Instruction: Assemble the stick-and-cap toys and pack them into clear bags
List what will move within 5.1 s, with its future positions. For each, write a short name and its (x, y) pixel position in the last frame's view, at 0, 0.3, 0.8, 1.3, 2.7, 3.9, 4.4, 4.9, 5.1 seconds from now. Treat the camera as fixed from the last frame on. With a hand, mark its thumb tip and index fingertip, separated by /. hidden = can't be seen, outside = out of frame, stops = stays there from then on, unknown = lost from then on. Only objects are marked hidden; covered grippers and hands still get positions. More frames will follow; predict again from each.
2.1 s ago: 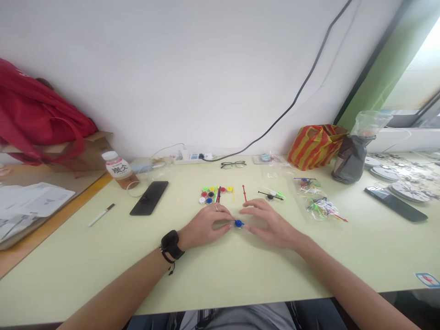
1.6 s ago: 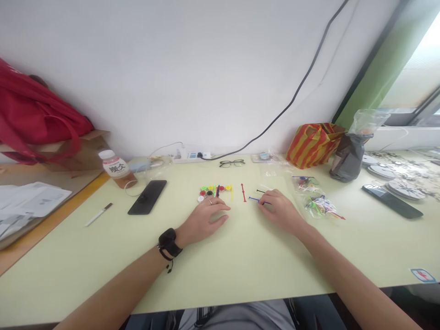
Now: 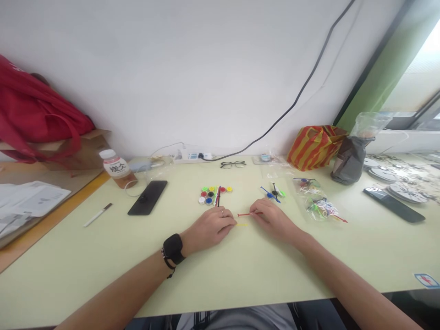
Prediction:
yellow arrow stick: (240, 225) (239, 227) (237, 231) (251, 205) (245, 195) (242, 193) (242, 193) stops
yellow round cap: (229, 189) (229, 189) (229, 189) (229, 189) (229, 189) (238, 190) stops
red arrow stick: (247, 214) (243, 215) (240, 216) (238, 218) (229, 217) (224, 193) (216, 196) (216, 197) (221, 197)
left hand: (233, 224)/(239, 228) (233, 223)/(243, 219) (232, 223)/(243, 220) (230, 218)/(233, 222) (236, 241)/(233, 241) (216, 202)/(220, 205) (210, 198)/(216, 197) (212, 198)/(217, 196) (216, 200)/(219, 200)
right hand: (255, 214)/(253, 218) (251, 217)/(245, 217) (245, 232)/(240, 236) (257, 210)/(257, 213) (247, 197)/(248, 201) (252, 200)/(240, 197) (252, 199)/(242, 197) (249, 199)/(244, 199) (250, 197)/(248, 200)

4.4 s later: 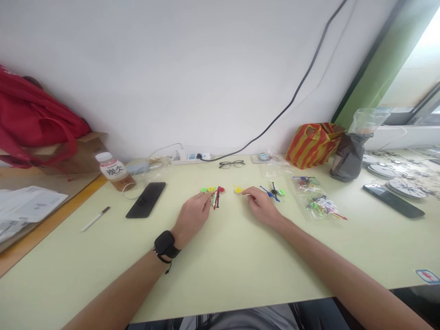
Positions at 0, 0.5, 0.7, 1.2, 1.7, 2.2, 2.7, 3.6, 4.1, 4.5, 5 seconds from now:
yellow arrow stick: (241, 192) (243, 193) (245, 192) (245, 192) (250, 195) (249, 218) (240, 225) (236, 219) (234, 224) (237, 227) (232, 214)
yellow round cap: (238, 191) (238, 191) (238, 191) (238, 191) (244, 194) (242, 225) (234, 231) (232, 219) (230, 224) (237, 220) (232, 214)
red arrow stick: (214, 197) (215, 198) (220, 197) (225, 201) (234, 207) (236, 203) stops
red round cap: (221, 190) (221, 190) (227, 193) (232, 195) stops
left hand: (209, 199)/(215, 198) (210, 199)/(215, 197) (215, 201)/(218, 201) (220, 206)/(225, 204) (227, 213)/(233, 211) (235, 227)/(241, 212) (233, 234)/(234, 231) (235, 224)/(238, 219) (231, 227)/(233, 225) (236, 223)/(236, 220) (233, 216)/(231, 211)
right hand: (251, 198)/(241, 197) (248, 199)/(243, 199) (249, 197)/(247, 200) (253, 199)/(252, 203) (256, 200)/(260, 203) (258, 213)/(266, 212) (246, 223)/(251, 224) (242, 222)/(240, 217) (241, 222)/(238, 216) (247, 211)/(243, 198) (247, 211)/(256, 232)

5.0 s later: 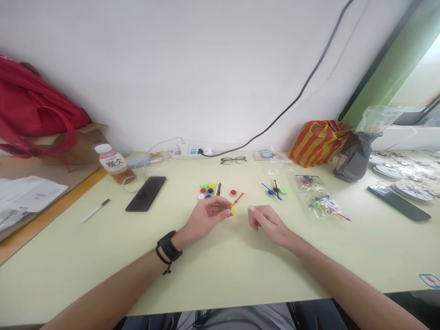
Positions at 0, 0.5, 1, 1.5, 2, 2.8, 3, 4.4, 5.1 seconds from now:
yellow arrow stick: (233, 211) (239, 222) (261, 197) (259, 204) (260, 191) hidden hidden (265, 195) (265, 195)
yellow round cap: (232, 211) (237, 213) (260, 197) (261, 205) hidden hidden hidden (264, 195) (264, 195)
red arrow stick: (237, 200) (237, 200) (237, 200) (236, 202) (240, 205) (244, 197) (247, 193) (244, 211) (230, 218)
red round cap: (233, 192) (233, 192) (233, 192) (233, 192) (233, 192) (233, 192) (233, 192) (233, 216) (232, 216)
left hand: (233, 213)/(232, 208) (236, 220)/(236, 214) (232, 220)/(238, 208) (232, 223)/(239, 212) (232, 223)/(239, 214) (229, 216)/(237, 203) (228, 214)/(235, 203) (233, 221)/(235, 217) (238, 224)/(239, 215)
right hand: (248, 208)/(256, 230) (240, 217)/(242, 222) (262, 200)/(269, 208) (264, 208)/(268, 216) (264, 196)/(267, 197) (256, 201)/(254, 204) (257, 199)/(256, 203) (257, 214)/(258, 217) (245, 218)/(244, 221)

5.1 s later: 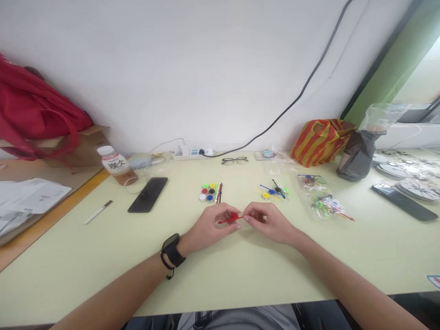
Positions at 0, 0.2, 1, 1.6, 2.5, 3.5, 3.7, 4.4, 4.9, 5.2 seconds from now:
blue stick-and-cap toy: (272, 192) (272, 192) (272, 192) (272, 192) (272, 192) (272, 192) (272, 192) (249, 201) (236, 216) (236, 215)
black stick-and-cap toy: (278, 190) (278, 190) (278, 190) (278, 190) (278, 190) (278, 190) (278, 190) (254, 198) (245, 214) (245, 215)
yellow arrow stick: (266, 195) (266, 195) (266, 195) (266, 195) (266, 195) hidden hidden (246, 204) (253, 216) (255, 216)
yellow round cap: (266, 195) (266, 195) (266, 195) (266, 195) (266, 195) hidden hidden hidden (254, 216) (254, 217)
red arrow stick: (232, 219) (232, 217) (238, 221) (238, 216) (239, 221) (249, 209) (251, 209) (249, 212) (247, 224) (249, 224)
red round cap: (234, 216) (233, 215) (235, 222) (236, 213) (238, 219) (252, 210) (252, 210) (251, 212) (249, 225) (248, 224)
green stick-and-cap toy: (285, 191) (285, 191) (285, 191) (285, 191) (285, 191) (285, 191) (285, 191) (266, 202) (253, 210) (253, 210)
white stick-and-cap toy: (278, 183) (278, 183) (278, 183) hidden hidden hidden hidden hidden (244, 208) (244, 208)
left hand: (239, 225)/(241, 216) (237, 221)/(239, 216) (241, 229)/(241, 224) (236, 219)/(234, 211) (239, 226)/(237, 218) (231, 211)/(231, 208) (232, 213)/(232, 209) (233, 217)/(235, 207) (238, 229)/(242, 206) (246, 212)/(247, 208)
right hand: (246, 219)/(246, 222) (246, 219)/(245, 222) (244, 218)/(246, 220) (250, 213)/(246, 194) (242, 221)/(242, 223) (254, 206)/(254, 209) (252, 211)/(252, 213) (253, 204)/(247, 193) (248, 219)/(242, 204) (266, 189)/(265, 182)

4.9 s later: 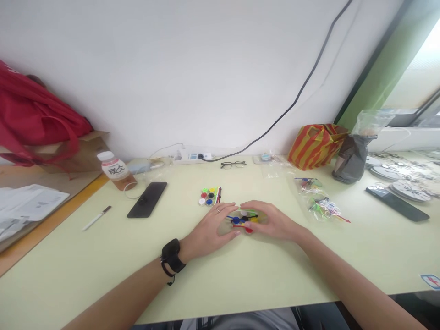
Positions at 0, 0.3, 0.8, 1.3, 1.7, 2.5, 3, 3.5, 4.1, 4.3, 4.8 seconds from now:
clear plastic bag: (272, 173) (272, 173) (271, 177) (267, 181) (257, 187) (246, 200) (239, 193) (236, 169) (235, 168) (234, 169) (237, 170)
left hand: (239, 233)/(241, 210) (245, 216)/(247, 212) (241, 160)/(231, 176) (233, 189)/(232, 189) (230, 187)/(228, 185) (234, 193)/(228, 198) (229, 186)/(228, 189) (220, 180)/(223, 173) (221, 172)/(220, 169) (221, 173)/(221, 168) (219, 161)/(236, 169)
right hand: (247, 222)/(241, 208) (265, 192)/(264, 186) (270, 176)/(272, 177) (271, 187)/(264, 176) (260, 187)/(261, 182) (239, 182)/(240, 182) (240, 183)/(244, 181) (251, 175)/(254, 174) (251, 165)/(253, 165) (252, 164)/(250, 164) (268, 180)/(235, 175)

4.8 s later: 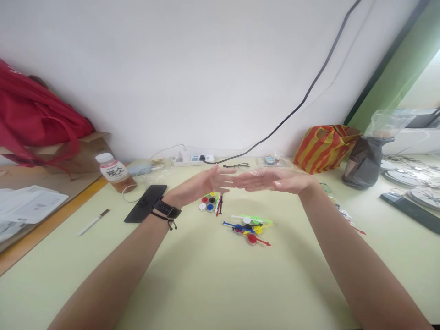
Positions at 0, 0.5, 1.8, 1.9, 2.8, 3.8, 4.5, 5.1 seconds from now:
green stick-and-cap toy: (256, 222) (256, 222) (256, 222) (256, 222) (257, 169) (245, 173) (226, 203) (232, 195)
white stick-and-cap toy: (247, 220) (247, 220) (247, 220) (247, 220) (264, 164) (253, 166) (250, 177) (237, 190)
clear plastic bag: (241, 181) (235, 195) (221, 185) (222, 184) (224, 186) (229, 190) stops
left hand: (221, 165)/(239, 173) (213, 167)/(244, 192) (211, 190)/(222, 177) (210, 187)/(221, 175) (216, 191)/(228, 177) (228, 184)/(246, 181) (233, 186)/(247, 184) (227, 170)/(245, 193)

